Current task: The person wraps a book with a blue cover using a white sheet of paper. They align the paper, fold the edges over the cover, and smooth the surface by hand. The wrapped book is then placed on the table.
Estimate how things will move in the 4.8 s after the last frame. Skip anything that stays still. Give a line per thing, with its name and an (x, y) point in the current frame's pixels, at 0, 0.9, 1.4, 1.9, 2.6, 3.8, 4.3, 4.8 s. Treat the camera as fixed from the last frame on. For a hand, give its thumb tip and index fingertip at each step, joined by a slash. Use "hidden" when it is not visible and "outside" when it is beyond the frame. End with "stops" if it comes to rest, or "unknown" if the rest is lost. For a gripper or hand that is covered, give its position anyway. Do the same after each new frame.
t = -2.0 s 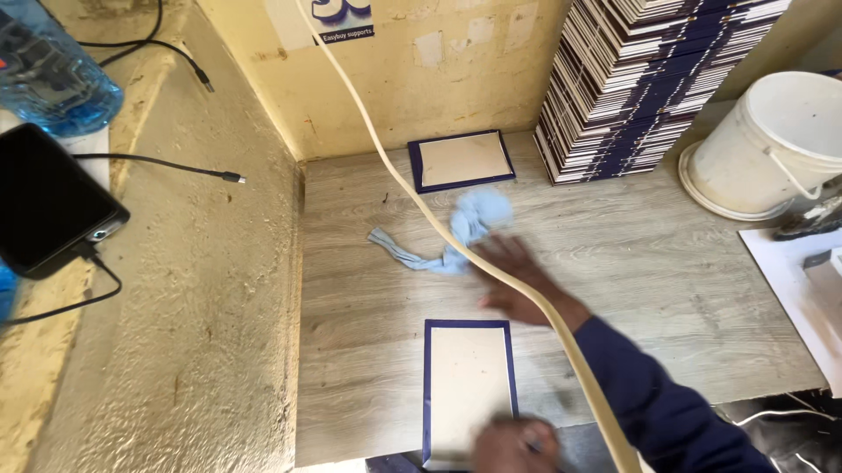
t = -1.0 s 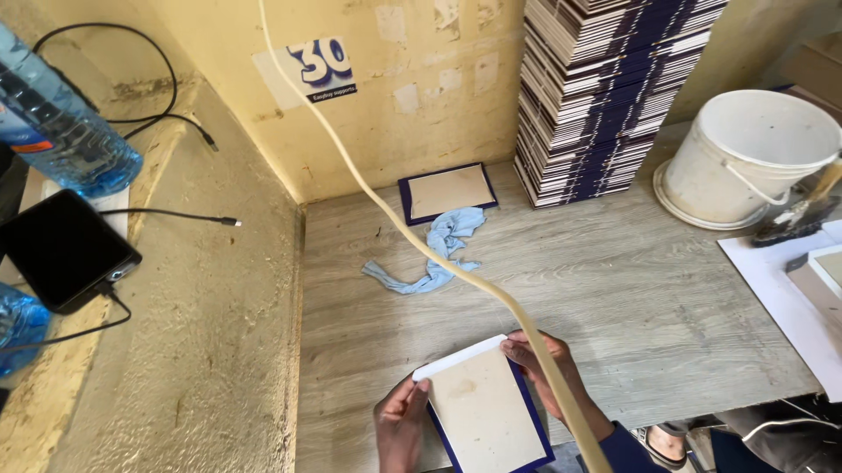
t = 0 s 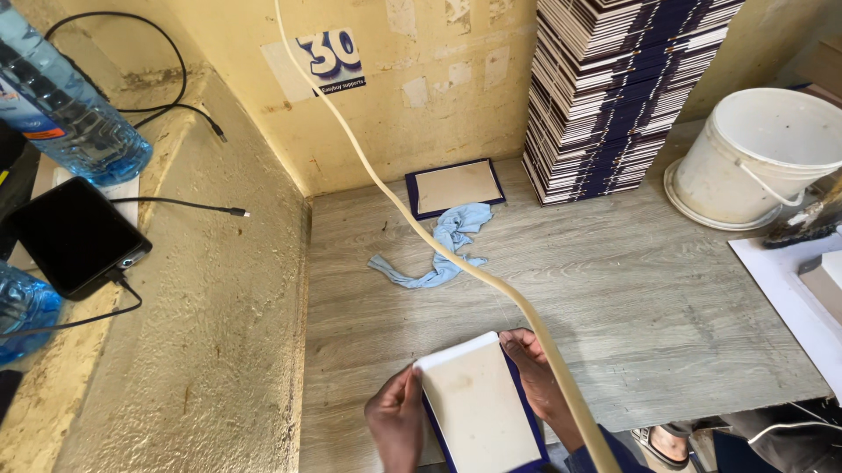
blue-covered book board: (480, 410) (479, 407) (473, 396) (472, 396) (466, 399) (475, 402) (482, 412) (451, 386)
light blue cloth: (447, 246) (447, 246) (447, 246) (431, 280) (470, 271) stops
left hand: (420, 381)/(418, 369) (420, 359)/(435, 352) (439, 360)/(435, 334) (449, 365)/(441, 341) (433, 350)/(438, 352) (426, 360)/(429, 351) (434, 372)/(440, 378) (400, 342)/(409, 338)
right hand: (505, 345)/(502, 347) (495, 337)/(493, 343) (470, 359)/(474, 345) (439, 337)/(437, 332) (492, 341)/(494, 342) (498, 342)/(500, 345) (506, 353)/(509, 357) (457, 336)/(468, 327)

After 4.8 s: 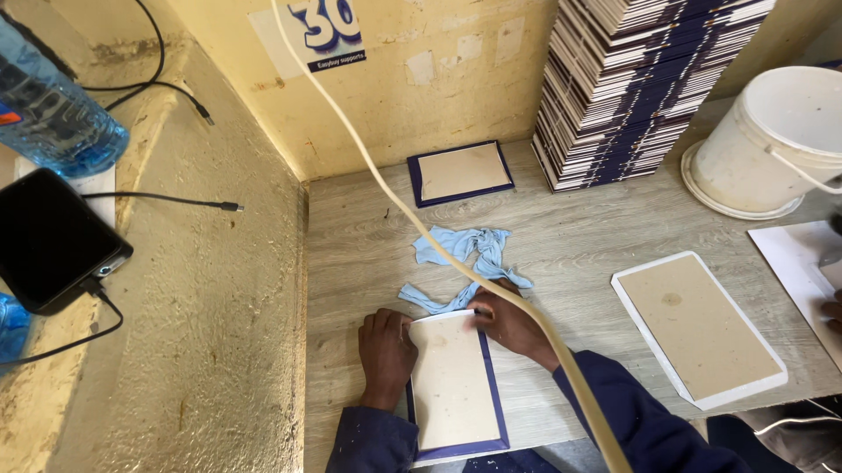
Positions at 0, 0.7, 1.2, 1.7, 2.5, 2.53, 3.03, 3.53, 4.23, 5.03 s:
blue-covered book board: (454, 384) (453, 387) (453, 389) (455, 390) (455, 395) (455, 394) (459, 409) (508, 395) (487, 181) (462, 168)
light blue cloth: (474, 261) (474, 261) (474, 261) (474, 261) (430, 282) (436, 283) (394, 281) (368, 267) stops
left hand: (401, 338)/(410, 333) (410, 344)/(418, 327) (415, 356)/(419, 334) (409, 372)/(411, 335) (443, 362)/(434, 342) (443, 363)/(435, 342) (442, 388)/(441, 372) (456, 419)/(455, 392) (440, 203)/(410, 199) (438, 211)/(430, 218)
right hand: (461, 333)/(472, 323) (456, 358)/(463, 319) (456, 357)/(461, 324) (461, 360)/(465, 338) (453, 334)/(462, 340) (464, 334)/(474, 342) (386, 356)/(382, 317) (567, 427)/(564, 425) (506, 212)/(480, 191) (473, 204)/(448, 192)

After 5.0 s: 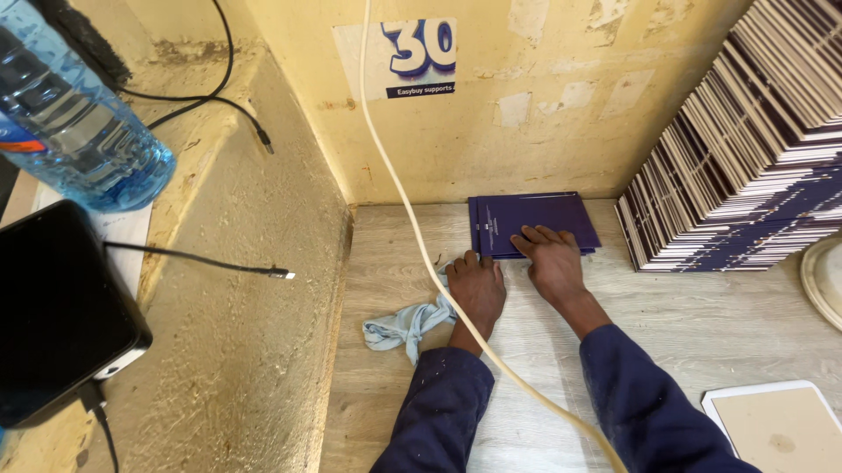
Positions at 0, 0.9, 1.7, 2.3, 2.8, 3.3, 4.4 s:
beige board with white paper edges: (779, 432) (779, 432) (779, 432) (779, 432) (786, 463) (769, 451) outside
left hand: (499, 266)/(488, 272) (501, 270)/(488, 272) (500, 268)/(466, 249) (490, 265)/(462, 245) outside outside outside
right hand: (539, 264)/(511, 243) (534, 264)/(509, 242) (569, 257)/(582, 214) (560, 269)/(595, 234) outside outside outside/(581, 440)

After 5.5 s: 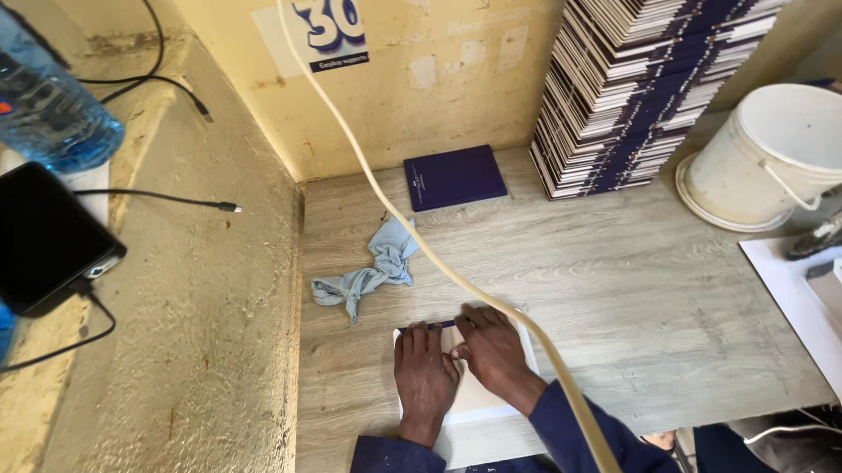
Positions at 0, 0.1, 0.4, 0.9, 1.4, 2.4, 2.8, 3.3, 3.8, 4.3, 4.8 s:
light blue cloth: (372, 269) (372, 269) (372, 269) (375, 287) (440, 295) (369, 283) (369, 283) (369, 283) (369, 283) (369, 283) (394, 303)
beige board with white paper edges: (464, 372) (465, 368) (463, 371) (470, 373) (465, 366) (475, 424) (487, 433) (461, 371) stops
left hand: (444, 362)/(439, 334) (445, 364)/(438, 336) (439, 359)/(432, 318) (445, 359)/(445, 326) (440, 359)/(439, 327) (463, 462)/(453, 453) (444, 413)/(439, 406) (411, 344)/(395, 337) (438, 362)/(435, 336) (438, 365)/(432, 328) (438, 371)/(436, 336)
right hand: (457, 359)/(460, 331) (456, 362)/(461, 339) (458, 368)/(482, 329) (393, 315)/(389, 314) (474, 330)/(469, 324) (485, 383)/(470, 346) (503, 370)/(509, 365) (462, 346)/(485, 323) (446, 363)/(437, 348) (460, 376)/(479, 338) (434, 331)/(428, 332)

